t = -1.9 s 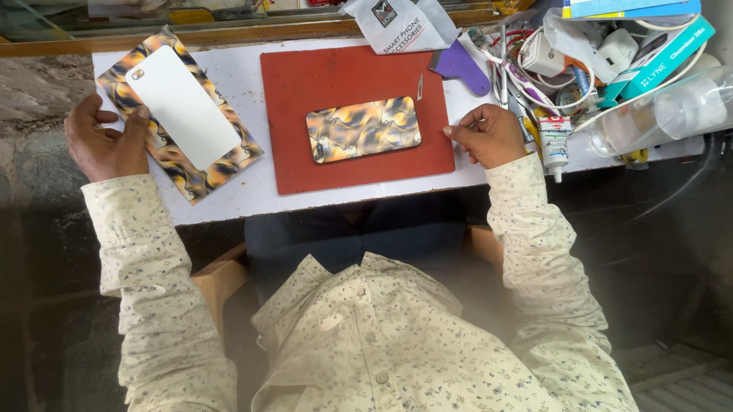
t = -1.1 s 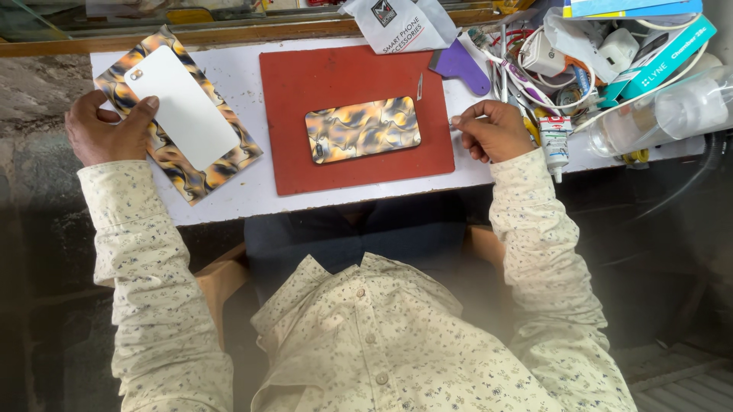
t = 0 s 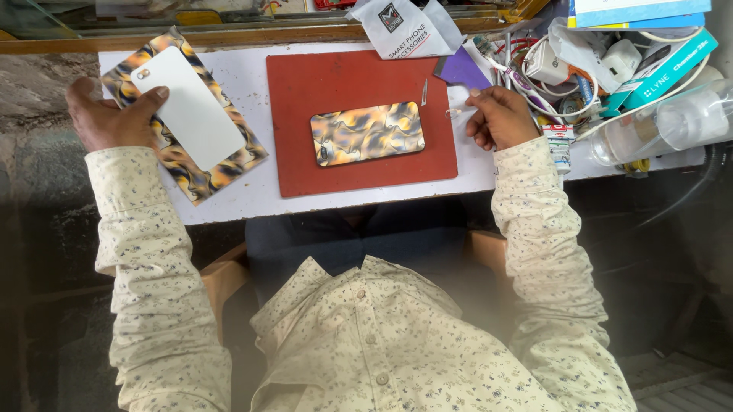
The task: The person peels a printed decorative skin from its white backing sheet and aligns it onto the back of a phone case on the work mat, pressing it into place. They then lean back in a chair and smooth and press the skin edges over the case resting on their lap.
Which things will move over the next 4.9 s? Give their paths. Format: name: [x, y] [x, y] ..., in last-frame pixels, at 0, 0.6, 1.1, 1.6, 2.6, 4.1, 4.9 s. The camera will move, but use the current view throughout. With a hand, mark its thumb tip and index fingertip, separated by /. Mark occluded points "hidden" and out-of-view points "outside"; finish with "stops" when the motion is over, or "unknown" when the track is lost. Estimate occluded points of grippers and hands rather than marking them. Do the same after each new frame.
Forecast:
patterned skin sheet with white centre: [187, 113] [197, 111] [206, 137] [201, 143] [202, 119] [220, 134] [246, 118]
small patterned camera cutout sticker: [143, 73] [151, 60] [189, 97] [195, 114] hidden [193, 107] hidden
left hand: [160, 86]/[90, 71] [135, 83]/[134, 80] [166, 126]/[178, 109] [168, 136]/[188, 125] [195, 142]/[207, 119] [170, 145]/[175, 118] [238, 140]/[255, 124]
right hand: [474, 93]/[471, 107] [424, 96]/[421, 87] [214, 107]/[204, 87] [218, 121]/[206, 105] [207, 120]/[218, 100] [243, 144]/[250, 118] [252, 115]/[261, 93]

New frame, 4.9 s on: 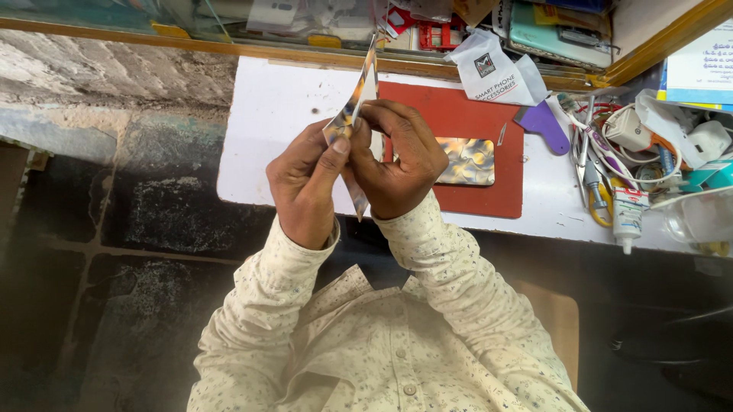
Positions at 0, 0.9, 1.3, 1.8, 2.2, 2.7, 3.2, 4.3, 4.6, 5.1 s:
patterned skin sheet with white centre: [356, 120] [347, 128] [343, 130] [315, 111] [306, 111] stops
small patterned camera cutout sticker: hidden [360, 110] [358, 110] [376, 102] [396, 105] [386, 112] [384, 120] [391, 128] stops
left hand: [340, 138]/[354, 129] [326, 128]/[337, 113] [314, 120]/[326, 132] [272, 71]/[268, 71] [367, 134]/[364, 124] [374, 130]/[381, 115] [364, 122]/[377, 124] [372, 125]/[385, 133] [372, 127]/[385, 135] [380, 126]/[386, 131]
right hand: [355, 121]/[368, 104] [369, 111]/[366, 101] [368, 110]/[364, 102] [390, 106]/[385, 104] [404, 116]/[406, 110] [381, 125]/[390, 115] [397, 135]/[404, 117] [401, 134]/[402, 126] [403, 133]/[403, 128] [417, 125]/[418, 126]

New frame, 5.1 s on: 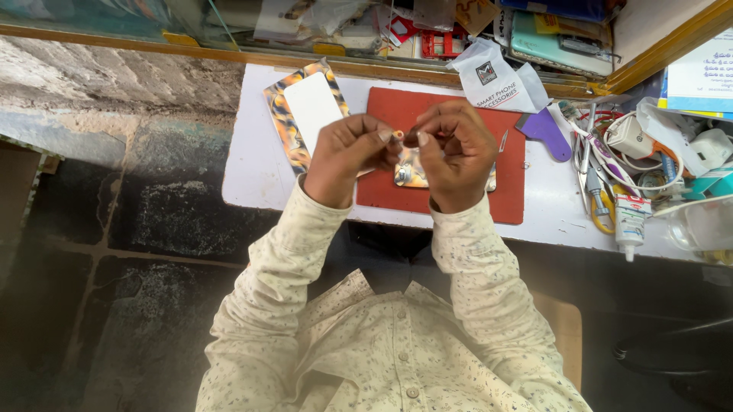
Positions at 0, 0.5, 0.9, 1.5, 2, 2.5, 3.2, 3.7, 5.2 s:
small patterned camera cutout sticker: [397, 135] [393, 150] [399, 150] [400, 161] [402, 162] [401, 164] [402, 166] [406, 167] [411, 164]
left hand: [385, 131]/[391, 135] [389, 152]/[386, 153] [392, 166]/[391, 158] [395, 166]/[393, 157] [393, 169]/[395, 160] [395, 169]/[395, 160] [395, 170]/[395, 160] [396, 173]/[399, 165] [405, 172]/[404, 163]
right hand: [421, 130]/[422, 131] [442, 150]/[440, 141] [413, 156]/[425, 139] [409, 167]/[433, 137] [416, 163]/[435, 131] [407, 168]/[431, 135] [406, 172]/[427, 144] [412, 175]/[435, 143] [491, 158]/[508, 161]

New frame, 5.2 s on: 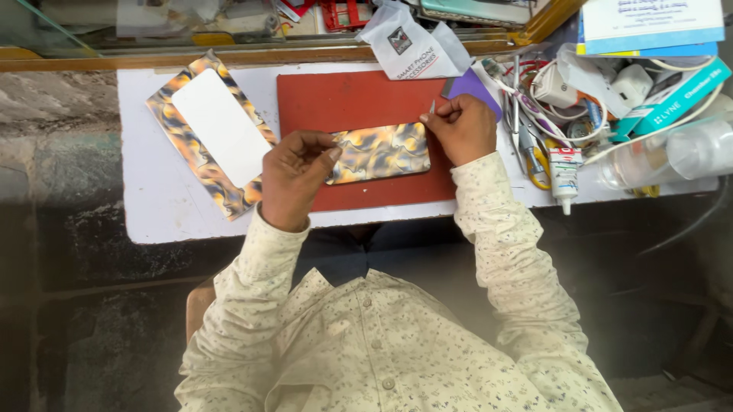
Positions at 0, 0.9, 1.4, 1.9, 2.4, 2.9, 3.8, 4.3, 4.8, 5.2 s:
phone with orange and black patterned skin: [377, 153] [377, 153] [377, 153] [377, 153] [377, 153] [366, 155] [376, 110] [381, 99] stops
small patterned camera cutout sticker: [339, 142] [335, 142] [356, 157] [358, 158] [357, 164] [380, 135] [418, 113] [400, 57] [386, 54] [383, 54]
small thin metal blade: [432, 109] [432, 101] [362, 153] [361, 159] [359, 165] hidden hidden hidden hidden hidden
left hand: [335, 152]/[332, 142] [331, 149]/[331, 146] [351, 166]/[347, 159] [352, 166]/[345, 163] [350, 167]/[344, 151] [353, 190]/[314, 139] [359, 104]/[332, 65] [371, 65]/[376, 36] [357, 52]/[380, 44] [356, 53]/[377, 45]
right hand: [425, 117]/[443, 117] [433, 106]/[433, 95] [370, 155]/[367, 149] [370, 163]/[366, 157] [371, 166]/[366, 159] [394, 137]/[386, 129] [434, 122]/[438, 113] [416, 60]/[426, 38] [410, 57]/[422, 35] [407, 56]/[420, 36]

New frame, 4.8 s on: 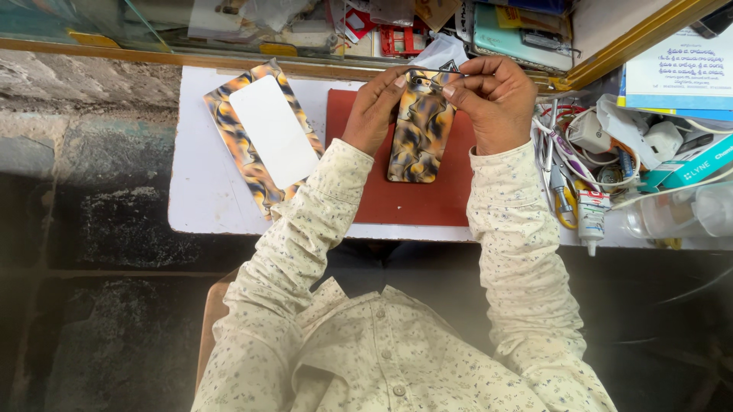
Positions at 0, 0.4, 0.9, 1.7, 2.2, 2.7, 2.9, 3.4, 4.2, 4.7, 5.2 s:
left hand: [401, 77]/[422, 73] [400, 78]/[419, 73] [398, 79]/[416, 71] [399, 79]/[416, 73] [397, 79]/[418, 74] [402, 78]/[419, 75] [402, 80]/[418, 75] [400, 78]/[420, 75] [407, 82]/[418, 79] [405, 82]/[410, 86] [399, 77]/[413, 79]

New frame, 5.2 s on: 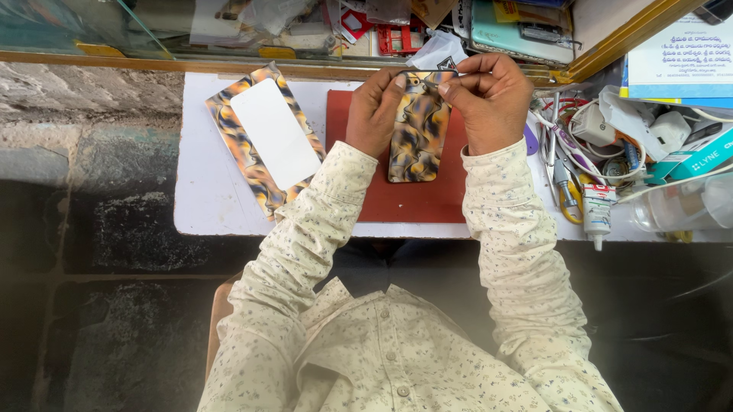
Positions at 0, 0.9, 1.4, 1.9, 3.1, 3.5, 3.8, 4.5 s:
left hand: [402, 77]/[415, 79] [407, 80]/[411, 82] [399, 71]/[407, 84] [402, 85]/[408, 73] [412, 98]/[420, 77] [412, 98]/[418, 74] [412, 91]/[413, 72] [411, 69]/[404, 75]
right hand: [445, 85]/[461, 69] [447, 87]/[471, 76] [444, 85]/[469, 75] [444, 85]/[469, 75] [458, 104]/[487, 93] [477, 101]/[499, 91] [510, 118]/[514, 110] [482, 135]/[490, 120]

